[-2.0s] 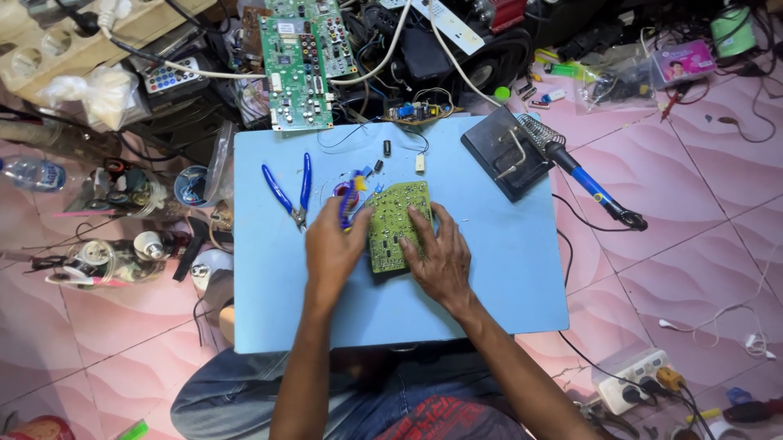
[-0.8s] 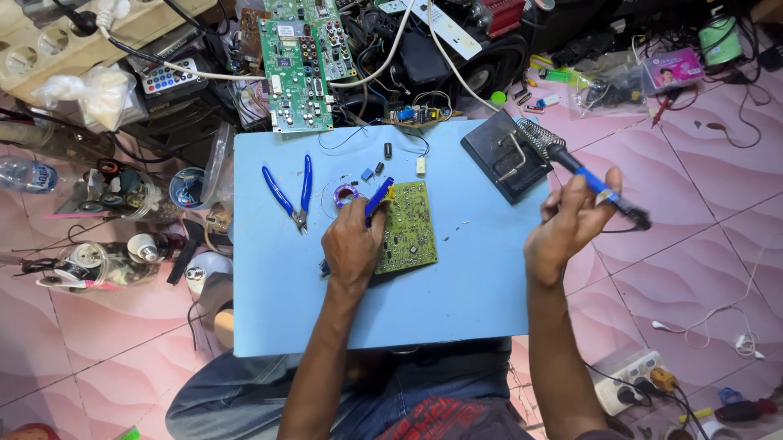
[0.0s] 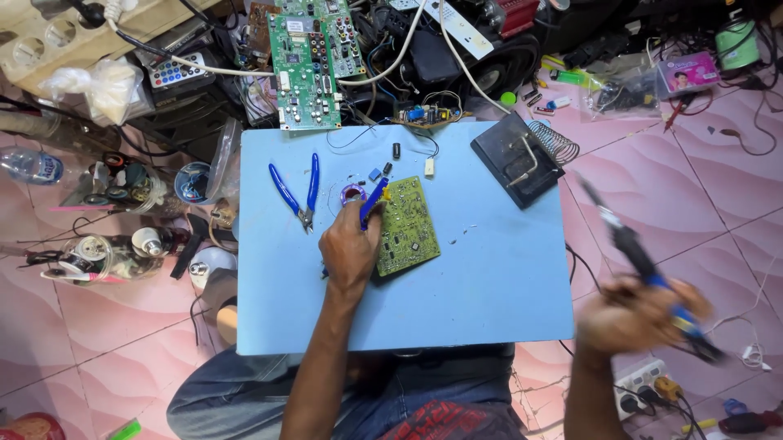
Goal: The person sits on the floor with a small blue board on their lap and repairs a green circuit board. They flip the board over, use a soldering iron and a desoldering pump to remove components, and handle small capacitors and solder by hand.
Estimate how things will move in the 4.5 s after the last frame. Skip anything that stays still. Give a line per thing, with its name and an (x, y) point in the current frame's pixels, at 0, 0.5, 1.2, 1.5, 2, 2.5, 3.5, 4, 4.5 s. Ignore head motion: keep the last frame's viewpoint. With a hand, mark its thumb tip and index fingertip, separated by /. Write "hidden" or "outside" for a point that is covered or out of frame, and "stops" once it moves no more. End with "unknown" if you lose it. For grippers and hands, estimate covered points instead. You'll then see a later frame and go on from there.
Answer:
blue and black soldering iron: (646, 269) (470, 186) (474, 200) (470, 208) (461, 200) (486, 219) (476, 202) (457, 193) (454, 191)
blue and yellow desoldering pump: (373, 199) (369, 199) (372, 207) (369, 219) (380, 242) (388, 277) (379, 253) (380, 216) (386, 191)
left hand: (376, 208)/(367, 205) (375, 203)/(364, 203) (380, 210)/(364, 204) (380, 220)/(362, 209) (390, 227)/(376, 214) (391, 250)/(387, 247) (395, 222)/(381, 223) (383, 212)/(376, 209) (381, 202)/(371, 207)
right hand: (678, 293)/(676, 288) (484, 192)/(469, 176) (494, 197)/(474, 187) (478, 222)/(477, 195) (425, 222)/(454, 201) (443, 240)/(477, 234) (435, 224)/(470, 204) (425, 214)/(448, 192) (427, 211)/(444, 187)

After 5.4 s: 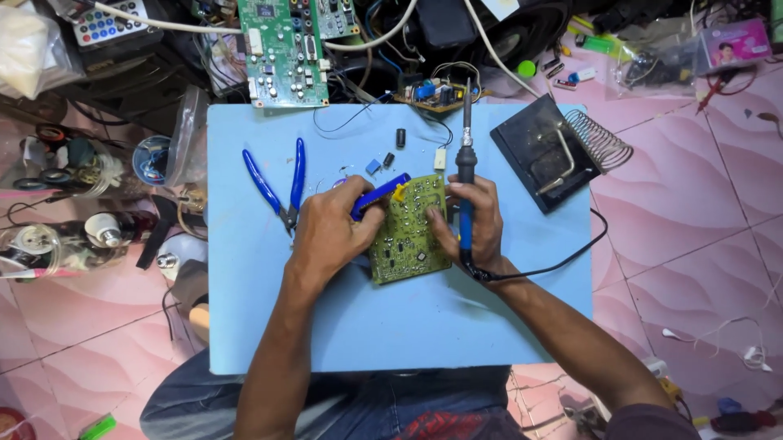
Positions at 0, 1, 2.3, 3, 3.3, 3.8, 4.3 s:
blue and black soldering iron: (466, 183) (460, 183) (460, 185) (489, 200) (489, 204) (493, 201) (499, 216)
blue and yellow desoldering pump: (379, 194) (376, 190) (375, 189) (364, 186) stops
left hand: (377, 207)/(372, 202) (373, 199)/(372, 203) (370, 201)/(369, 203) (360, 201)/(359, 199) (357, 202)/(355, 199) (357, 204)/(357, 198) (360, 203)/(363, 198)
right hand: (431, 207)/(453, 183) (430, 207)/(448, 182) (431, 211)/(449, 181) (495, 194)/(490, 187) (500, 196)/(481, 187) (484, 190)/(485, 188) (498, 198)/(498, 204)

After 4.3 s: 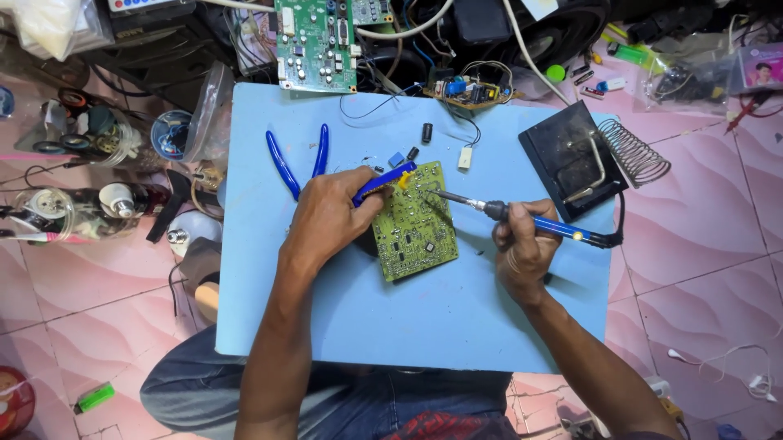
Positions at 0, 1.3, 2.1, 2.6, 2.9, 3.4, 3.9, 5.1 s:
green and brown circuit board: (412, 222) (413, 217) (431, 220) (441, 235) (441, 239) (442, 241) stops
blue and black soldering iron: (519, 219) (512, 221) (514, 230) (517, 240) (512, 239) stops
blue and yellow desoldering pump: (383, 181) (383, 200) (392, 235) (398, 243) (401, 247) (405, 252) (405, 253) (411, 258)
left hand: (379, 196)/(382, 191) (389, 201)/(393, 191) (417, 234)/(416, 206) (413, 255)/(426, 235) (415, 262)/(426, 242) (418, 271)/(428, 246) (419, 274)/(425, 250) (422, 280)/(428, 254)
right hand: (520, 200)/(518, 207) (494, 227)/(503, 209) (472, 225)/(508, 215) (476, 236)/(509, 232) (467, 247)/(506, 234) (465, 250)/(502, 232) (463, 254)/(503, 235) (460, 268)/(501, 235)

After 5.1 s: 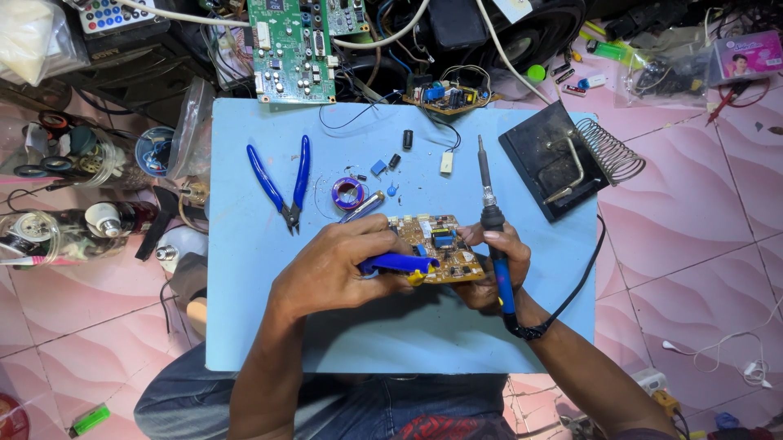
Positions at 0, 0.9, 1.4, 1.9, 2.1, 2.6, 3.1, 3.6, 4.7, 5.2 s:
blue and black soldering iron: (495, 241) (501, 240) (504, 233) (505, 224) (503, 221) (496, 212) (497, 217) (493, 219) (494, 211) (496, 211)
blue and yellow desoldering pump: (396, 264) (397, 256) (390, 231) (386, 214) (389, 205) (386, 196) (380, 195) stops
left hand: (409, 285)/(413, 259) (408, 280)/(417, 244) (411, 260)/(415, 231) (410, 235)/(405, 224) (406, 226)/(399, 232) (403, 215)/(399, 226) (398, 223)/(395, 223) (400, 222)/(399, 218) (399, 213)/(400, 215) (397, 211)/(397, 223)
right hand: (448, 271)/(487, 236) (465, 273)/(495, 231) (455, 247)/(504, 219) (452, 237)/(502, 210) (446, 234)/(496, 204) (447, 226)/(490, 196) (446, 233)/(490, 202) (449, 230)/(489, 202) (450, 226)/(488, 195) (453, 225)/(490, 194)

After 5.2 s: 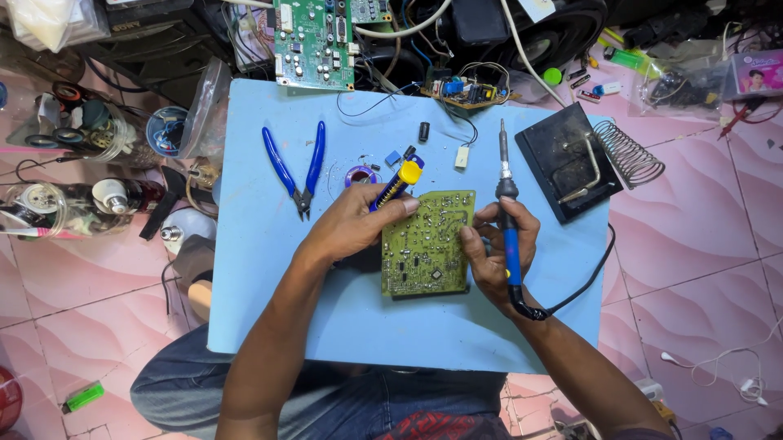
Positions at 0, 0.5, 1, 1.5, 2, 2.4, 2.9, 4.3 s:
green and brown circuit board: (426, 243) (425, 245) (424, 246) (430, 242) (450, 235) (449, 232) (446, 232) (437, 224)
blue and black soldering iron: (509, 215) (509, 216) (506, 216) (518, 217) (526, 218) (525, 218) (520, 218) (521, 223)
blue and yellow desoldering pump: (396, 186) (395, 186) (395, 186) (394, 195) (400, 252) (404, 257) (407, 251) (408, 234)
left hand: (411, 209)/(409, 221) (410, 205)/(405, 224) (410, 206)/(404, 225) (417, 218)/(417, 218) (426, 272)/(436, 238) (425, 275)/(436, 240) (427, 279)/(436, 242) (424, 285)/(414, 237)
right hand: (465, 227)/(504, 197) (467, 230)/(503, 201) (464, 231)/(502, 202) (467, 228)/(517, 199) (478, 251)/(522, 201) (496, 251)/(519, 200) (482, 245)/(516, 203) (461, 243)/(519, 210)

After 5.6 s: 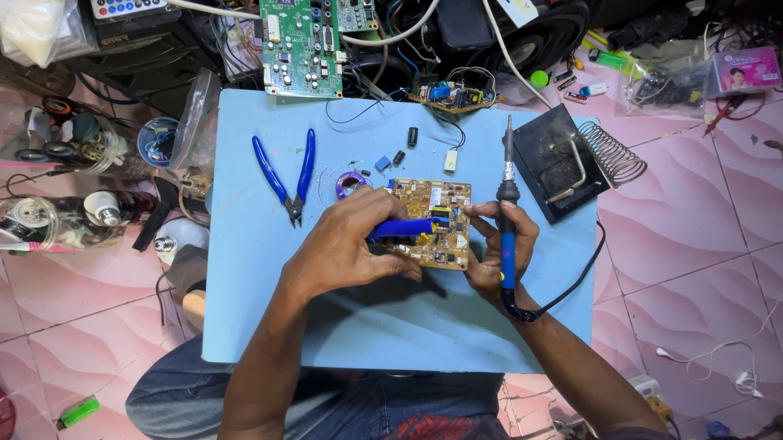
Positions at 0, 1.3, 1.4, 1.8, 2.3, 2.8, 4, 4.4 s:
green and brown circuit board: (427, 224) (434, 233) (437, 237) (434, 246) (429, 256) (429, 267) (434, 296) (432, 294)
blue and black soldering iron: (508, 218) (509, 220) (511, 220) (521, 228) (521, 230) (525, 234) stops
blue and yellow desoldering pump: (404, 229) (401, 249) (403, 257) (398, 251) (393, 230) (390, 221) (390, 226) (389, 230)
left hand: (422, 276)/(406, 229) (436, 275)/(418, 226) (430, 271)/(419, 229) (423, 252)/(415, 229) (416, 236)/(412, 232) (416, 227)/(407, 241) (423, 240)/(407, 262) (424, 244)/(407, 262)
right hand: (452, 240)/(505, 202) (463, 249)/(510, 204) (469, 250)/(512, 206) (472, 241)/(525, 212) (473, 239)/(524, 216) (477, 248)/(528, 223) (491, 271)/(532, 224) (488, 270)/(529, 224)

